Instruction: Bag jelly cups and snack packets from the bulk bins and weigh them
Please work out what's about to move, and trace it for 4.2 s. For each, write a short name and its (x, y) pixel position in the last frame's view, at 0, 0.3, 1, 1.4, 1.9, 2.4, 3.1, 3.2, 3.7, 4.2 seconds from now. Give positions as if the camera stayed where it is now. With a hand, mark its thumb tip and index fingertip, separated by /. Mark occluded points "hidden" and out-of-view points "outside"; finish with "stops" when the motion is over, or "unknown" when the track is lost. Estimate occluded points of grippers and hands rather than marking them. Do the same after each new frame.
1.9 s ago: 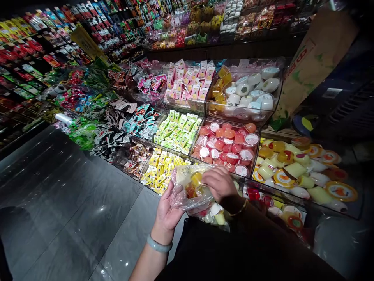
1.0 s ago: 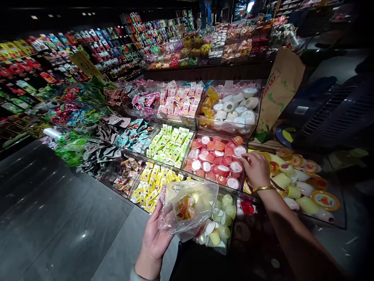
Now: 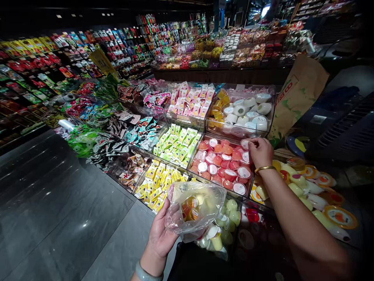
clear plastic bag of jelly cups: (195, 208) (196, 208) (195, 211) (194, 212) (195, 213) (194, 214) (197, 211) (197, 209) (190, 214) (188, 211)
red jelly cup with white lid: (247, 144) (229, 162) hidden hidden hidden hidden hidden hidden hidden hidden
red jelly cup with white lid: (246, 157) (246, 157) (246, 157) (246, 157) (246, 157) (249, 165) (238, 173) (235, 173) (198, 196) hidden
left hand: (171, 201)/(170, 209) (170, 200)/(168, 214) (170, 202)/(167, 214) (170, 204)/(168, 213) (169, 205)/(168, 214) (169, 205)/(168, 215) (170, 203)/(169, 216) (170, 203)/(169, 215) (170, 201)/(169, 212) (160, 200)/(158, 214)
right hand: (249, 143)/(249, 143) (233, 160)/(236, 158) (230, 170)/(228, 169) (250, 157)/(252, 151) (252, 158)/(253, 159) (253, 165)/(250, 164) (241, 170)/(239, 170) (240, 170)/(237, 171) (212, 197)/(205, 199) (218, 209)/(214, 204)

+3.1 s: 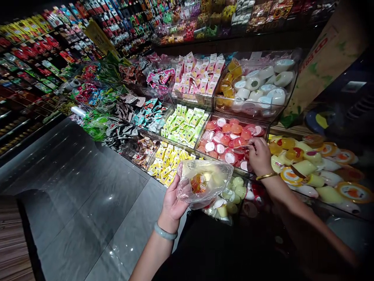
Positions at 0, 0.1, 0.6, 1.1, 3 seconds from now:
clear plastic bag of jelly cups: (205, 182) (205, 181) (198, 185) (196, 182) outside
red jelly cup with white lid: (247, 148) (243, 149) (205, 169) hidden hidden
left hand: (179, 176)/(178, 185) (179, 175)/(179, 185) (179, 173)/(178, 182) (169, 173)/(169, 183) outside
right hand: (250, 146)/(247, 146) (248, 147)/(245, 147) (219, 170)/(212, 171) (224, 181)/(221, 177) outside

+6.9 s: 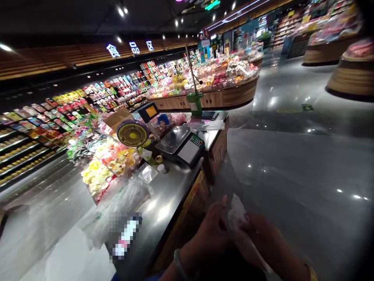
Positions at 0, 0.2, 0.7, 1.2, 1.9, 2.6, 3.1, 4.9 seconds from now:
clear plastic bag of jelly cups: (241, 228) (244, 215) (224, 169) (199, 129) (185, 128) (176, 127) stops
left hand: (244, 254)/(230, 202) (250, 231)/(244, 204) (227, 167)/(220, 160) (192, 120)/(192, 120) unknown
right hand: (241, 224)/(241, 232) (241, 207)/(242, 215) (219, 151)/(217, 150) (209, 123)/(206, 127) (213, 125)/(211, 128) (203, 139)/(202, 139) (198, 143)/(197, 137) (196, 134)/(199, 136)

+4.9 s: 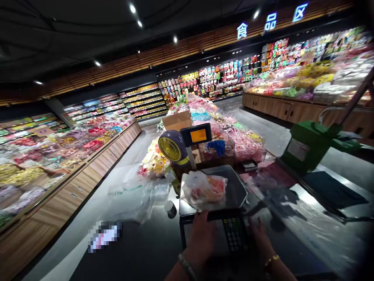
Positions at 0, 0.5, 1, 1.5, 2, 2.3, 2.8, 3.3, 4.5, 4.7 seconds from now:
clear plastic bag of jelly cups: (205, 189) (205, 189) (205, 189) (211, 186) (193, 206) (197, 243) outside outside hidden outside
small white price label: hidden hidden hidden (250, 209) (234, 202) (228, 219) (235, 247) (231, 251) hidden hidden
left hand: (215, 236)/(215, 229) (217, 233)/(216, 228) (198, 175)/(184, 169) (201, 173)/(199, 175) (175, 182)/(169, 181) (172, 218)/(162, 214) (171, 268)/(160, 254) outside unknown

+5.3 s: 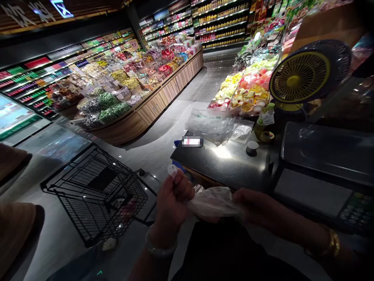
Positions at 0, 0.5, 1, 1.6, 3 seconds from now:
clear plastic bag of jelly cups: (212, 203) (157, 209) (127, 209) (84, 252) (51, 195)
left hand: (179, 173)/(178, 186) (169, 200)/(172, 198) (136, 196)/(139, 207) (98, 223)/(100, 223) (43, 193)/(47, 189)
right hand: (241, 217)/(238, 212) (163, 188)/(158, 191) (145, 200)/(146, 203) (89, 235)/(103, 209) (31, 188)/(35, 184)

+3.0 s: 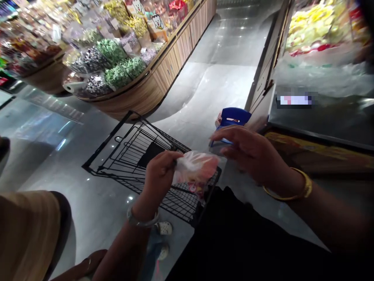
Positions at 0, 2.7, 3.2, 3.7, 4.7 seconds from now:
empty clear plastic bag: hidden (305, 51) (283, 13) outside outside
right hand: (221, 151)/(215, 145) (268, 64)/(266, 68) unknown

